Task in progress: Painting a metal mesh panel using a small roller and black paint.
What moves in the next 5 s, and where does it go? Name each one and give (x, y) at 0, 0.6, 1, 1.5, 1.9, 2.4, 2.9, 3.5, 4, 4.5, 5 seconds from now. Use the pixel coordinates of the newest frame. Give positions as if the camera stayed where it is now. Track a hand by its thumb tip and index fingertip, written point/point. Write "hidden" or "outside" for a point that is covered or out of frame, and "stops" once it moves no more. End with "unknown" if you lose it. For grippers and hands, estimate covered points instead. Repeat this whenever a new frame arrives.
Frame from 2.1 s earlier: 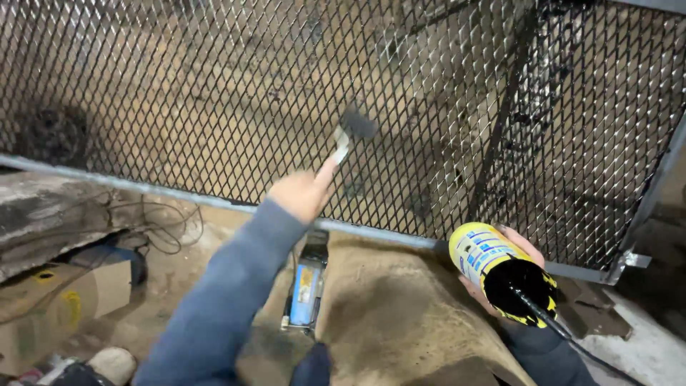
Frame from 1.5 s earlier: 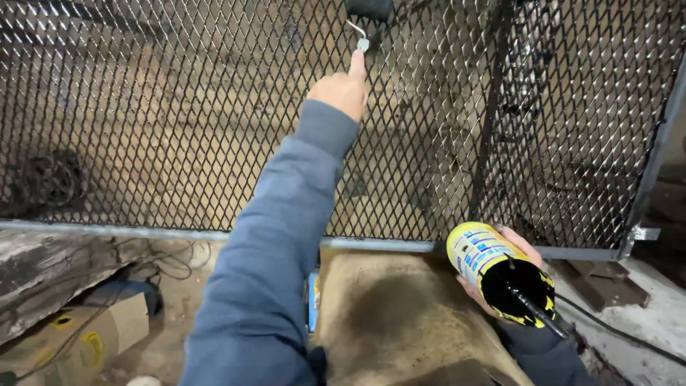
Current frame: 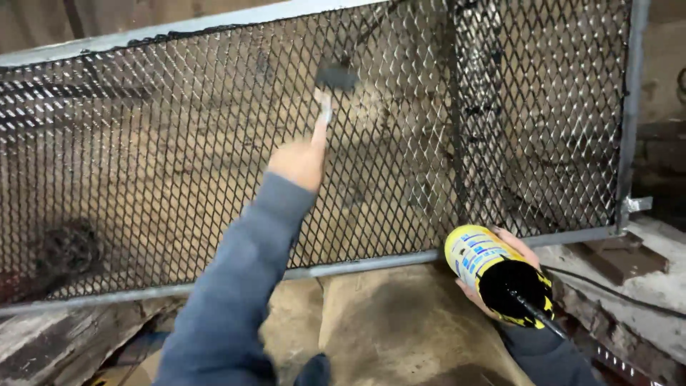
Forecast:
small paint roller: (326, 105) (349, 51) (336, 164) (358, 160) (350, 50) (333, 60) (332, 59) (365, 69) (239, 133) (302, 58) (303, 26)
thin black paintbrush: (532, 310) (536, 313) (538, 310) (536, 311) (540, 306) (534, 306) (534, 310) (532, 314) (521, 313) (520, 319) (529, 299)
left hand: (316, 152)/(320, 112) (338, 105)/(343, 70) (331, 208)/(329, 175) (367, 206)/(351, 171) (359, 89)/(345, 68) (332, 103)/(327, 75) (302, 93)/(318, 70) (319, 87)/(334, 70) (217, 157)/(211, 140) (284, 58)/(278, 56) (287, 26)/(277, 25)
right hand: (460, 286)/(504, 233) (464, 288)/(513, 237) (465, 284)/(514, 233) (461, 288)/(508, 235) (465, 288)/(507, 235) (496, 257)/(495, 237) (462, 287)/(507, 235) (454, 288)/(506, 240) (450, 289)/(500, 240) (508, 247)/(486, 240) (458, 273)/(509, 229)

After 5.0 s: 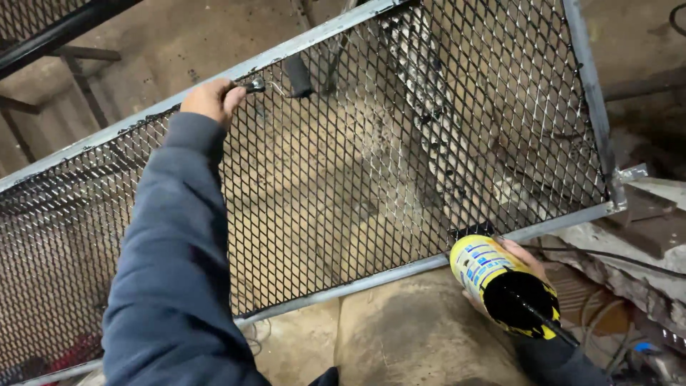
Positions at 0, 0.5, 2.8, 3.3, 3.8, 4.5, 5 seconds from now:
small paint roller: (265, 85) (258, 73) hidden hidden hidden (240, 204) (344, 258)
yellow can of black paint: (503, 285) (504, 280) (531, 284) (530, 277) (533, 275) (484, 183) (437, 171)
thin black paintbrush: (540, 317) (545, 312) hidden hidden hidden (513, 202) (487, 210)
left hand: (249, 90)/(241, 89) (238, 74)/(236, 69) unknown
right hand: (465, 298)/(507, 245) (469, 295)/(508, 242) (528, 247)/(514, 237) (546, 248)/(535, 242) (536, 233)/(500, 245) (458, 204)/(495, 162) (463, 236)/(522, 172)

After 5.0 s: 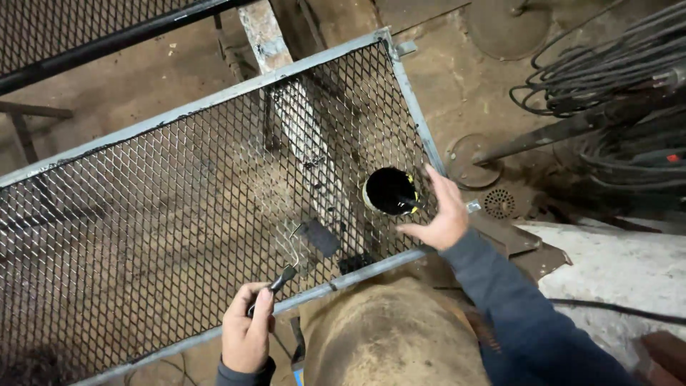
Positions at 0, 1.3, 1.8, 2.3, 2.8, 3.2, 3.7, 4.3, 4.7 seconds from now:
small paint roller: (294, 263) (361, 174) (360, 167) (364, 161) stops
thin black paintbrush: (411, 202) (400, 155) (396, 153) (400, 150) stops
left hand: (269, 293)/(273, 292) (358, 206)/(356, 186) (353, 196)/(356, 175) (359, 189)/(362, 168) (362, 189)/(364, 169) (361, 189)/(364, 170) (361, 189)/(364, 167) (362, 187)/(363, 168) (360, 187)/(361, 172)
right hand: (397, 230)/(429, 165) (416, 177)/(419, 158) (412, 177)/(412, 155) (413, 171)/(413, 149) (415, 174)/(414, 154) (415, 176)/(415, 153) (424, 170)/(424, 149) (417, 169)/(417, 151) (418, 168)/(418, 149)

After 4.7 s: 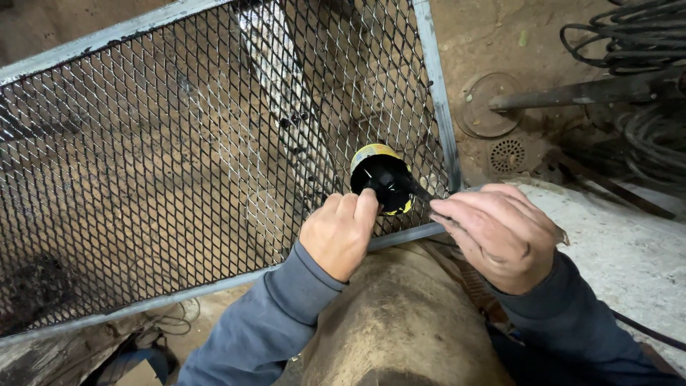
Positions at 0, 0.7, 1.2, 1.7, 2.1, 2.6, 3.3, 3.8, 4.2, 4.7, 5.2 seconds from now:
small paint roller: (372, 180) (372, 179) (370, 179) (371, 179) (371, 177) (374, 178) (381, 221) (264, 239) (267, 217) (252, 165) (241, 120)
yellow can of black paint: (382, 178) (382, 178) (382, 178) (382, 178) (382, 178) (382, 178) (382, 178) (382, 178) (382, 178) (401, 182) (421, 207)
thin black paintbrush: (421, 194) (412, 199) (419, 193) (413, 202) (421, 199) (420, 202) (488, 208) (448, 205) (413, 229) (394, 203) (406, 220)
left hand: (363, 213)/(366, 196) (363, 213)/(368, 194) (361, 213)/(365, 193) (363, 214)/(367, 192) (362, 211)/(366, 191) (369, 210)/(370, 193) (375, 263)/(368, 242) (272, 266)/(261, 256) (288, 244)/(268, 228) (270, 198)/(252, 182) (267, 155)/(243, 131)
right hand: (438, 216)/(443, 200) (430, 219)/(434, 205) (434, 214)/(439, 200) (429, 220)/(433, 206) (434, 218)/(440, 205) (434, 221)/(440, 207) (533, 232)/(544, 224) (470, 210)/(481, 202) (426, 237)/(428, 231) (385, 213)/(390, 175) (399, 228)/(416, 179)

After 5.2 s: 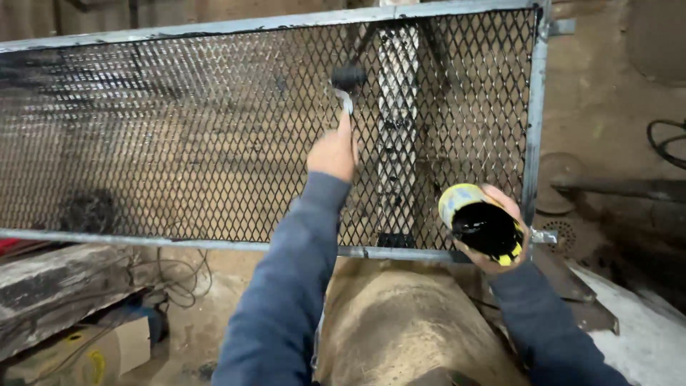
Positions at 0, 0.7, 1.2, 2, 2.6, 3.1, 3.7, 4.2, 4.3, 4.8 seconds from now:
small paint roller: (346, 101) (354, 63) (345, 91) (359, 148) (343, 210) (335, 231) (329, 222) (349, 214) (376, 214) (383, 208)
yellow can of black paint: (480, 223) (503, 272) (501, 270) (509, 274) (496, 282) (487, 287) (515, 307) (516, 323) (511, 322) (533, 324)
thin black paintbrush: (461, 231) (478, 285) (479, 282) (484, 286) (471, 296) (462, 304) (485, 318) (488, 327) (481, 327) (508, 327)
left hand: (354, 137)/(343, 110) (348, 106)/(346, 79) (354, 125)/(343, 100) (362, 189)/(354, 160) (345, 253)/(339, 219) (333, 279)/(330, 245) (287, 239)/(313, 226) (303, 221)/(337, 216) (327, 221)/(362, 214) (338, 217)/(369, 209)
right hand: (451, 238)/(485, 194) (471, 270)/(521, 234) (464, 274)/(516, 232) (467, 276)/(525, 235) (464, 272)/(513, 237) (495, 257)/(484, 244) (526, 299)/(541, 278) (531, 305)/(546, 293) (543, 294)/(529, 285) (505, 308)/(560, 295)

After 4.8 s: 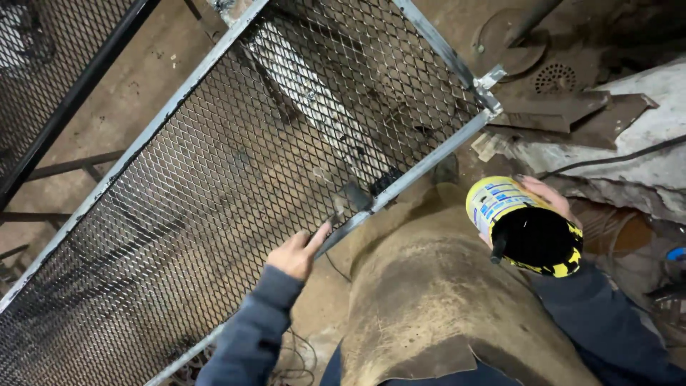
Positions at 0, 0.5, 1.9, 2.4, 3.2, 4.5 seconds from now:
small paint roller: (341, 212) (348, 200) (421, 151) (403, 171) (376, 214) (331, 213)
yellow can of black paint: (523, 226) (520, 228) (535, 230) (534, 227) (572, 205) (521, 213)
thin black paintbrush: (498, 248) (495, 247) (510, 249) (511, 248) (554, 231) (520, 243)
left hand: (310, 248)/(328, 223) (317, 237)/(335, 211) (383, 195)/(404, 164) (374, 204)/(394, 176) (351, 251)/(363, 223) (360, 250)/(336, 231)
right hand: (483, 232)/(525, 185) (478, 232)/(527, 185) (500, 232)/(536, 188) (487, 230)/(542, 185) (534, 218)/(564, 161) (488, 237)/(504, 172)

